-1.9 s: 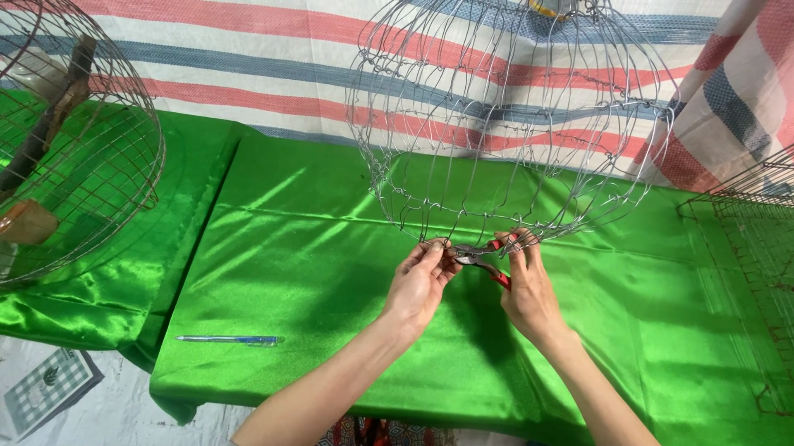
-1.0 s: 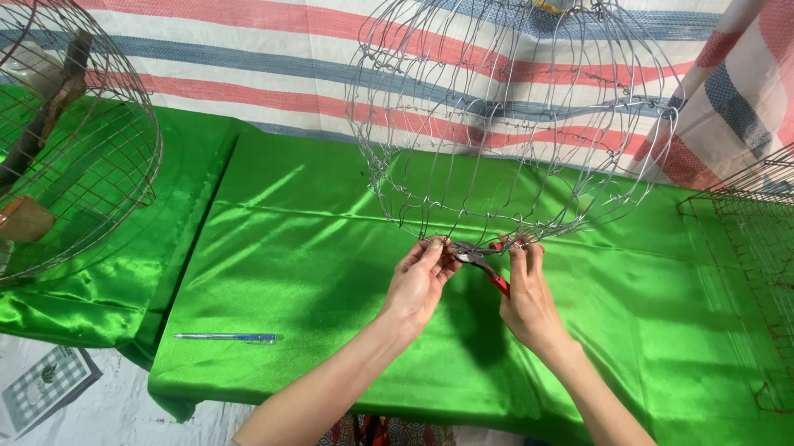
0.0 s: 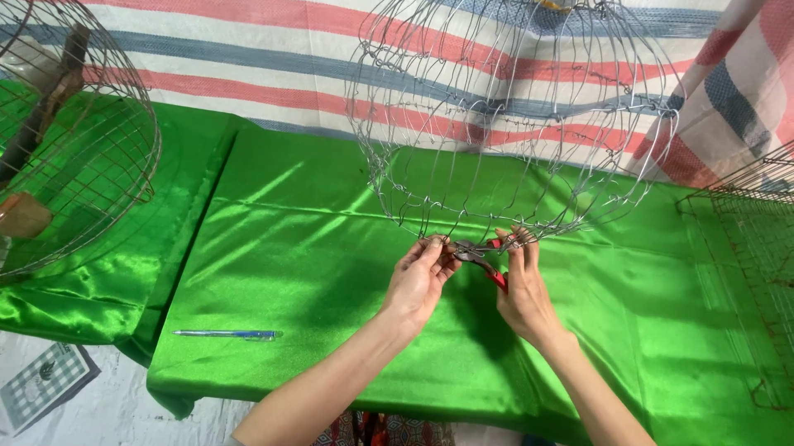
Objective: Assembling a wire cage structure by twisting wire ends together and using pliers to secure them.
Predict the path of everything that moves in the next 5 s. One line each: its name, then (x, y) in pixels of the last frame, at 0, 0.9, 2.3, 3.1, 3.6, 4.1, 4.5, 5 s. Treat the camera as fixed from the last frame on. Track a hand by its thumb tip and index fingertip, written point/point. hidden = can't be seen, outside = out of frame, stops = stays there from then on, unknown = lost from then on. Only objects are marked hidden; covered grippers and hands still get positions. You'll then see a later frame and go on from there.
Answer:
right hand: (509, 286)/(498, 231) (508, 267)/(496, 221) (507, 269)/(493, 224) (502, 270)/(496, 225) (495, 272)/(490, 232) stops

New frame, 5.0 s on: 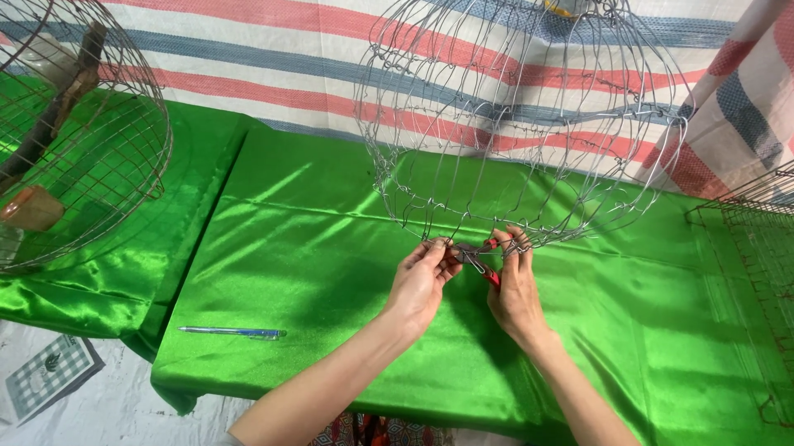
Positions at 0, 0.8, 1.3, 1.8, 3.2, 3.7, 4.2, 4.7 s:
silver wire cage frame: (522, 120) (517, 120) (488, 124) (497, 124) (521, 128) stops
right hand: (498, 279)/(495, 231) (493, 271)/(501, 239) (510, 270)/(509, 237) (514, 281)/(511, 238) (508, 295)/(499, 243) (504, 301)/(496, 254) (509, 300)/(502, 243) (507, 281)/(500, 242)

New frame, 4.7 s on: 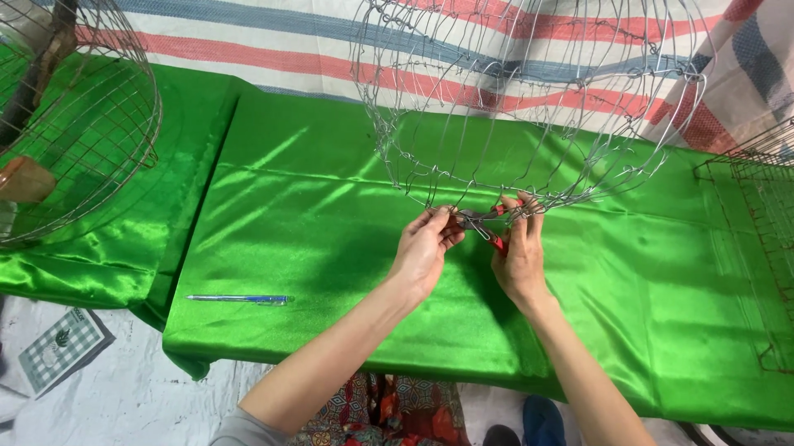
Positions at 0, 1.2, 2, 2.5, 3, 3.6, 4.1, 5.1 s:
right hand: (511, 242)/(504, 202) (507, 234)/(502, 188) stops

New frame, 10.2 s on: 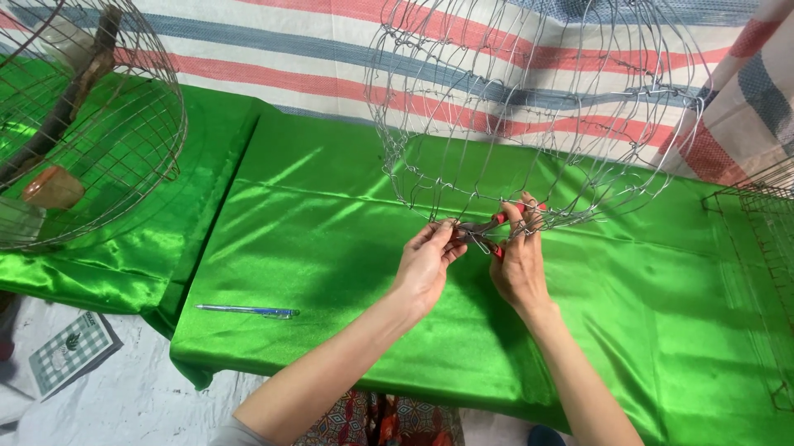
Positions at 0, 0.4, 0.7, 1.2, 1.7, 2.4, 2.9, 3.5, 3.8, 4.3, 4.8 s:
silver wire cage frame: (535, 97) (536, 98) (538, 98) (540, 98) (505, 116) (510, 116) (531, 103) (539, 100) stops
red-handled pliers: (488, 234) (489, 238) (491, 239) (491, 241) (487, 243) (501, 261) (497, 253) (492, 240) stops
right hand: (503, 248)/(502, 205) (501, 259)/(503, 209) (499, 257)/(510, 210) (499, 262)/(507, 214) (503, 267)/(518, 223) (523, 292)/(529, 246) (501, 273)/(519, 234) (494, 247)/(511, 212) (494, 244)/(508, 209) (493, 249)/(506, 211) (501, 246)/(503, 215)

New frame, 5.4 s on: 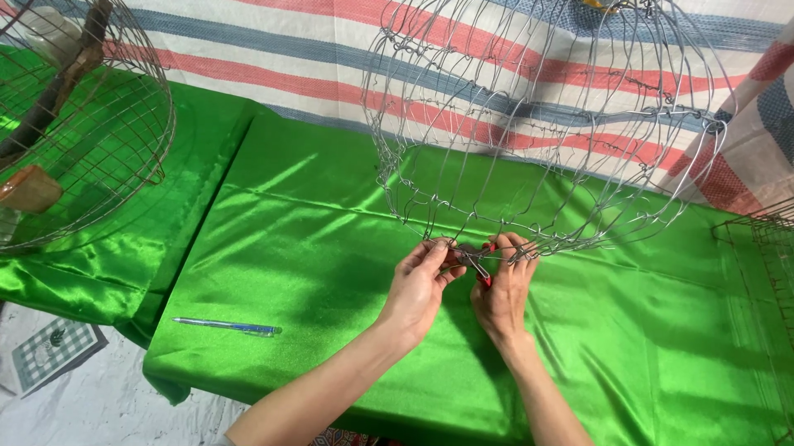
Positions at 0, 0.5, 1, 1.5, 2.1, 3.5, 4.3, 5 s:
right hand: (490, 285)/(491, 238) (488, 282)/(491, 240) (489, 279)/(492, 240) (488, 279)/(490, 241) (487, 280)/(489, 241) (497, 287)/(495, 245) (499, 262)/(506, 231) (501, 245)/(507, 222)

